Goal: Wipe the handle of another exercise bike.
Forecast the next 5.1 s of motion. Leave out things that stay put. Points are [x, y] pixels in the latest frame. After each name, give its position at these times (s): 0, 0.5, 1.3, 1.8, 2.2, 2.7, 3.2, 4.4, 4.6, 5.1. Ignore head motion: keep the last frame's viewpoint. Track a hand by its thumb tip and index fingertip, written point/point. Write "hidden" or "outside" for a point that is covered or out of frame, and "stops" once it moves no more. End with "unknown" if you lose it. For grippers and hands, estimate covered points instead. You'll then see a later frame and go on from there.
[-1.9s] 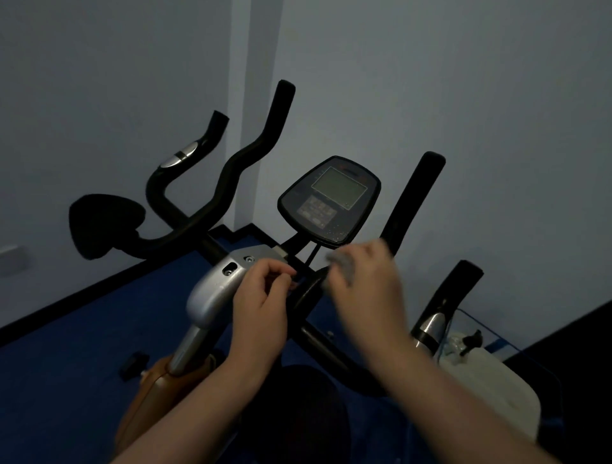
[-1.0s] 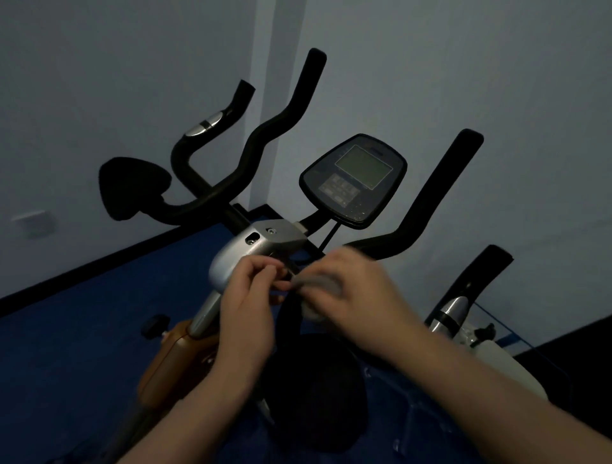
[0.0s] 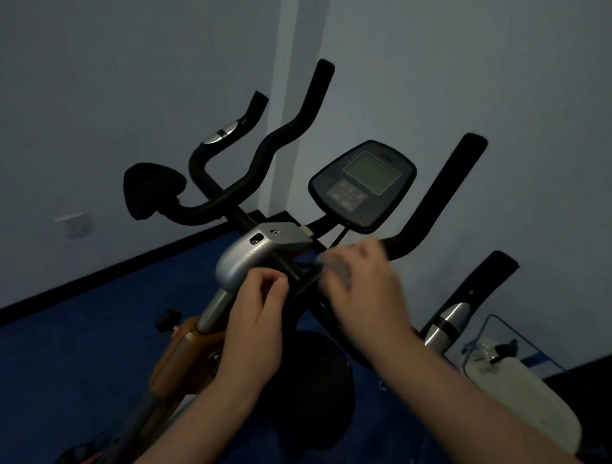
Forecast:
small grey cloth: [335, 269] [407, 241] [504, 170] [467, 183] [436, 212] [430, 150] [409, 186] [355, 236] [304, 300] [296, 265]
left hand: [285, 280]/[294, 281] [371, 226]/[376, 230] [397, 227]/[382, 250] [395, 229]/[379, 252] [391, 225]/[376, 251] [387, 226]/[372, 251] [385, 229]/[372, 250] [277, 302]/[294, 294] [278, 301]/[293, 297] [276, 305]/[289, 298]
right hand: [320, 266]/[315, 254] [397, 222]/[391, 218] [501, 147]/[494, 138] [484, 164]/[469, 164] [451, 201]/[436, 203] [453, 147]/[448, 149] [428, 187]/[427, 186] [348, 227]/[341, 223] [290, 297]/[281, 298] [291, 287]/[288, 262]

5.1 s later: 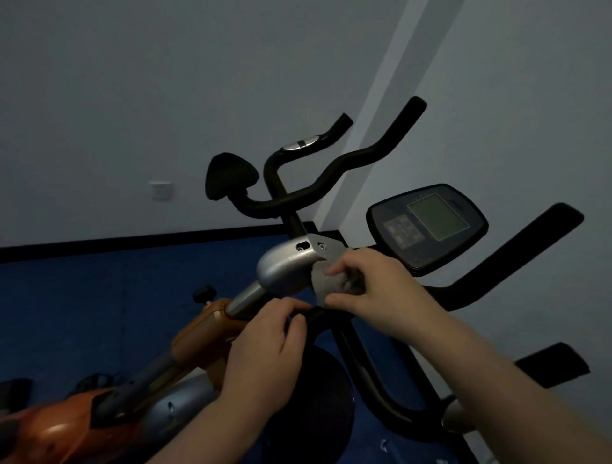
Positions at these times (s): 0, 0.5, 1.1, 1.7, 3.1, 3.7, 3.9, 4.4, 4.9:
small grey cloth: [333, 282] [320, 271] [332, 272] [333, 251] [384, 374] [448, 408] [499, 384] [535, 360] [488, 388]
left hand: [302, 313]/[317, 311] [291, 314]/[310, 316] [286, 317]/[308, 320] [290, 317]/[309, 320] [360, 376]/[368, 366] [414, 383]/[417, 380] [424, 394]/[407, 398] [424, 398]/[407, 403] [418, 392]/[406, 396]
right hand: [321, 301]/[326, 276] [310, 283]/[318, 267] [318, 282]/[318, 267] [326, 253]/[331, 239] [375, 369]/[369, 355] [442, 426]/[441, 402] [501, 390]/[501, 380] [546, 358]/[540, 347] [491, 398]/[485, 379]

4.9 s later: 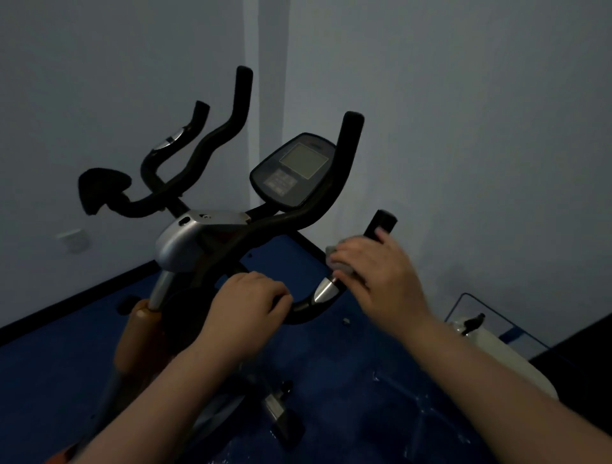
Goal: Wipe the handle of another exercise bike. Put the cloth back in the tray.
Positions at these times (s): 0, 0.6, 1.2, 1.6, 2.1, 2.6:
small grey cloth: [338, 261] [258, 283] [289, 397] outside outside [566, 449]
left hand: [292, 287]/[292, 297] [207, 281]/[200, 265] [261, 392]/[267, 350] outside outside/[546, 457] [515, 395]/[516, 385]
right hand: [340, 267]/[336, 257] [254, 288]/[263, 281] [282, 408]/[282, 375] outside outside [564, 446]/[560, 436]

